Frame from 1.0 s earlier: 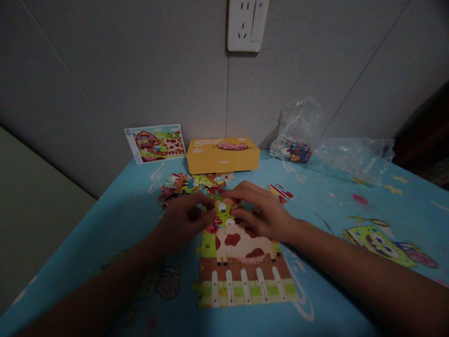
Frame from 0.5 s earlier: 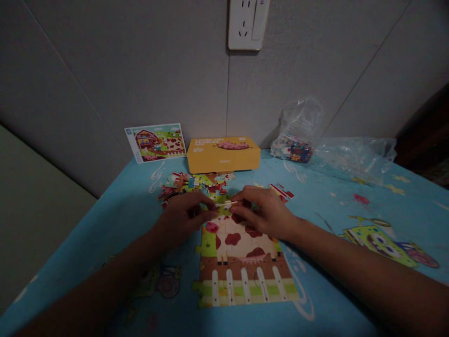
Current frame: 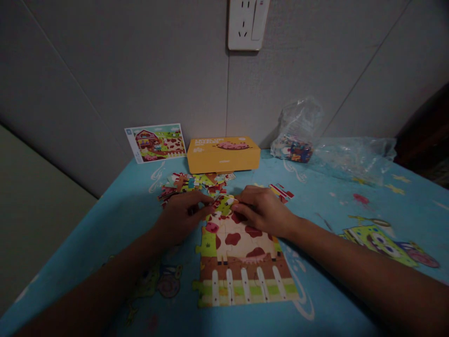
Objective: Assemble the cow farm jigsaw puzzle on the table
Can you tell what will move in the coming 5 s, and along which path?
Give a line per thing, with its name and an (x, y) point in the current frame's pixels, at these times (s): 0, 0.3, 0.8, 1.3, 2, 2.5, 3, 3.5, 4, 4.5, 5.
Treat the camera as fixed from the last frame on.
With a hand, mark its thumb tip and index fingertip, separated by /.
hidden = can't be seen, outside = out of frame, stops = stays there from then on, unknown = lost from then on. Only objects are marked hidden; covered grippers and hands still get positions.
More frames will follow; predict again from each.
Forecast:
green puzzle piece: (224, 204) (224, 207) (224, 207) (223, 206) (222, 207) (221, 207) (203, 184) hidden hidden hidden hidden
red and white puzzle piece: hidden (221, 200) (225, 202) (225, 198) (225, 199) (226, 199) (223, 201) (223, 202) (214, 194) (215, 197) (211, 189)
left hand: (211, 208)/(212, 206) (212, 206)/(214, 202) (212, 210)/(213, 210) (211, 208)/(211, 212) (210, 207)/(207, 212) (209, 208)/(200, 218) (197, 190)/(192, 202) (211, 206)/(204, 217) (205, 199)/(198, 213) (206, 200)/(199, 213) (202, 191)/(198, 198)

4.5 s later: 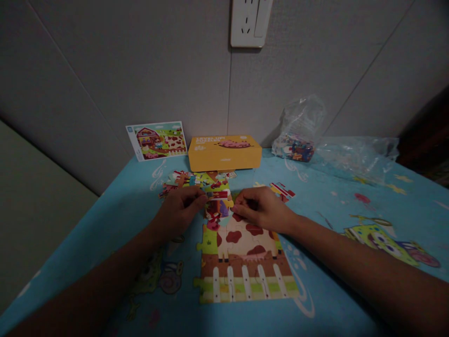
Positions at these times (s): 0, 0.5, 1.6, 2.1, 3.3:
red and white puzzle piece: (217, 195) (213, 187) (216, 188) stops
purple, orange and red striped puzzle piece: (220, 210) (220, 204) (228, 216) (226, 217) (228, 226)
left hand: (208, 197)/(200, 211) (203, 189)/(199, 196) (214, 209)/(206, 219) (214, 211)/(206, 222) (219, 220)/(210, 222)
right hand: (232, 208)/(239, 216) (235, 205)/(241, 215) (236, 199)/(239, 206) (236, 198)/(240, 205) (229, 217)/(245, 218)

